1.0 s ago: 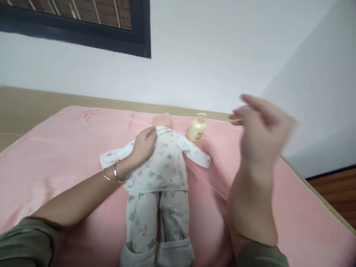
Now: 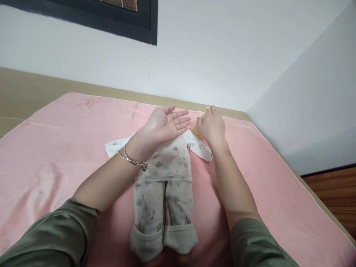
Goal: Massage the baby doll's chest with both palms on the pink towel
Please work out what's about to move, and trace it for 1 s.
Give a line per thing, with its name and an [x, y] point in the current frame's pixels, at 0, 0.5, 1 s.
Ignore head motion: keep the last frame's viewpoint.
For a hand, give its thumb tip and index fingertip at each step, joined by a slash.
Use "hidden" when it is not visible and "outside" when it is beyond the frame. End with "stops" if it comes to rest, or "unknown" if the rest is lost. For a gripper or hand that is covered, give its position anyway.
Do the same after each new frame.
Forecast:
left hand: [177, 105]/[189, 109] [155, 88]/[172, 87] [164, 96]/[177, 94]
right hand: [200, 116]/[205, 109] [197, 112]/[204, 108] [192, 122]/[200, 111]

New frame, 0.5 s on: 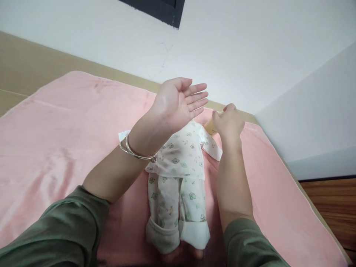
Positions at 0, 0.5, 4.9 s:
left hand: [187, 81]/[202, 82] [202, 93]/[208, 90] unknown
right hand: [217, 111]/[224, 108] [210, 121]/[219, 110] unknown

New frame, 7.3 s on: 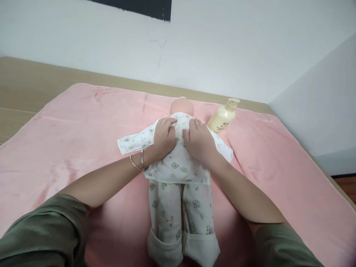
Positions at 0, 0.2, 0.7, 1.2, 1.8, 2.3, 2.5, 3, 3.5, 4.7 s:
left hand: [171, 127]/[178, 122] [171, 127]/[178, 123] [171, 127]/[177, 123] [174, 127]/[176, 120] [178, 127]/[179, 124] [179, 130]/[180, 125] [179, 124]/[176, 126] [181, 131]/[182, 131] [180, 132]/[179, 132] [183, 139]/[186, 130]
right hand: [185, 129]/[189, 118] [177, 137]/[172, 125] [176, 141]/[176, 125] [180, 134]/[182, 121] [184, 128]/[187, 125] [185, 125]/[188, 122] [185, 129]/[185, 127] [185, 124]/[190, 121] [187, 123]/[188, 125] [187, 122]/[187, 122]

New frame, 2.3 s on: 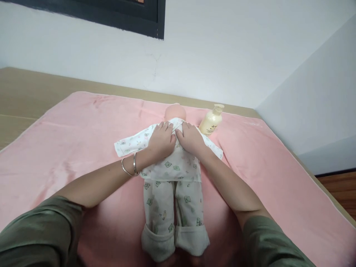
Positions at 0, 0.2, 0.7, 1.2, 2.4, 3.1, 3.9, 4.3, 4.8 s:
left hand: [172, 133]/[173, 128] [172, 127]/[170, 130] [174, 133]/[175, 134] [173, 134]/[173, 135] [176, 141]/[178, 133] [174, 140]/[176, 130] [170, 130]/[172, 125] stops
right hand: [177, 129]/[181, 126] [177, 132]/[178, 130] [178, 127]/[182, 125] [179, 127]/[180, 129] [179, 126]/[180, 125] [179, 128]/[178, 122] [178, 125]/[181, 126] [176, 134]/[175, 129] [178, 129]/[178, 113]

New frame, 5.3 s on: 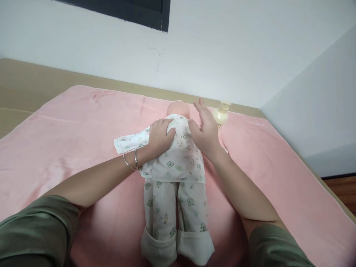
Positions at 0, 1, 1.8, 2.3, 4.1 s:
left hand: [172, 128]/[173, 121] [168, 103]/[171, 103] [217, 84]/[213, 91] [187, 77]/[193, 86] unknown
right hand: [191, 119]/[191, 101] [207, 139]/[195, 121] [220, 100]/[214, 101] [214, 101]/[216, 101] [169, 131]/[177, 96]

